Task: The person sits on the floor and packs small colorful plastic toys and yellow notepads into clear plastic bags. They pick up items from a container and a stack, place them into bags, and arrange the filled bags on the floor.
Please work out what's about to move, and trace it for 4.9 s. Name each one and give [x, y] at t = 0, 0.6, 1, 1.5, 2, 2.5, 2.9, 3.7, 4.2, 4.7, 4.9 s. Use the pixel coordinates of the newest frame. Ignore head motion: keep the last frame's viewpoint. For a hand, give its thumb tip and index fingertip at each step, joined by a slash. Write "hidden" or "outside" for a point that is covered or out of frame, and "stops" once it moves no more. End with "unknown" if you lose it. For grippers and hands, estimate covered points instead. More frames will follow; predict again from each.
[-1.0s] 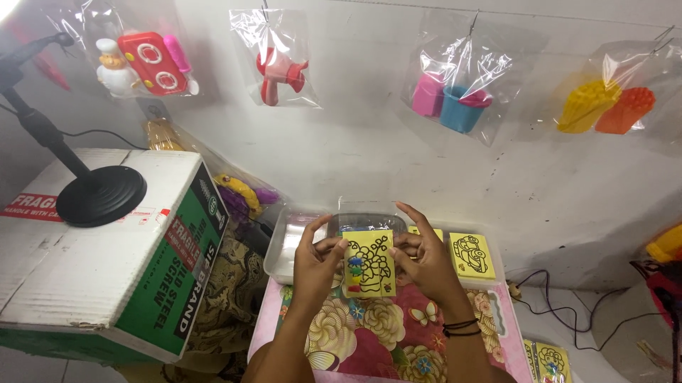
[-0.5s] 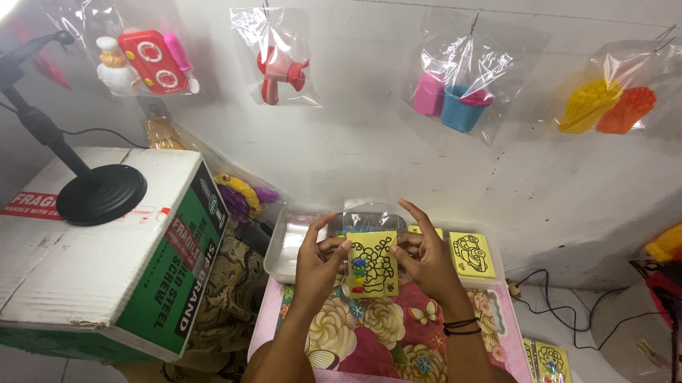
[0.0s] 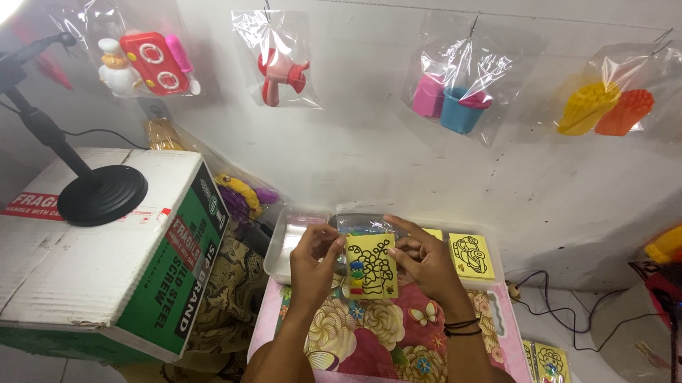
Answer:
clear plastic bag with yellow picture notepad and small colorful toys: [372, 266] [370, 263] [374, 267] [377, 278] [378, 281] [380, 288] [379, 286] [376, 288] [375, 284] [383, 282] [385, 279]
left hand: [342, 240]/[336, 231] [345, 240]/[348, 243] [344, 241]/[350, 240] [351, 245]/[353, 252] [352, 245]/[356, 251] [360, 252]/[359, 261] stops
right hand: [395, 251]/[390, 215] [395, 250]/[387, 243] [395, 246]/[393, 248] [398, 248]/[392, 254] [394, 248]/[390, 253] [392, 252]/[395, 262] [393, 251]/[400, 262] [374, 261]/[373, 261] [386, 257]/[386, 256] [393, 248]/[398, 253] [396, 246]/[401, 252]

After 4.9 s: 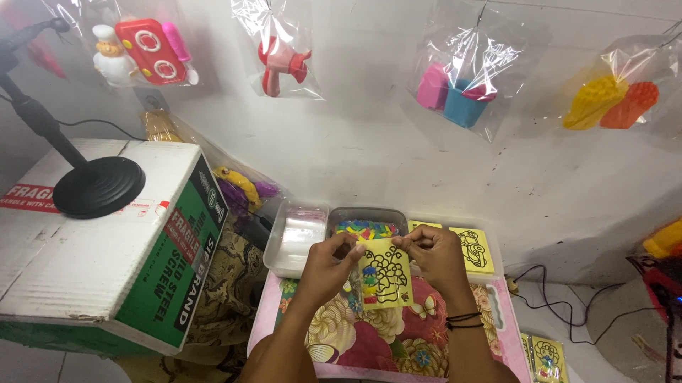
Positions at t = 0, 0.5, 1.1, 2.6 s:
clear plastic bag with yellow picture notepad and small colorful toys: [385, 273] [380, 270] [377, 261] [363, 250]
left hand: [360, 244]/[359, 253] [357, 244]/[356, 253] [353, 240]/[352, 246] [367, 248]/[344, 230]
right hand: [395, 240]/[401, 246] [392, 236]/[397, 243] [398, 239]/[397, 242] [382, 255]/[383, 227]

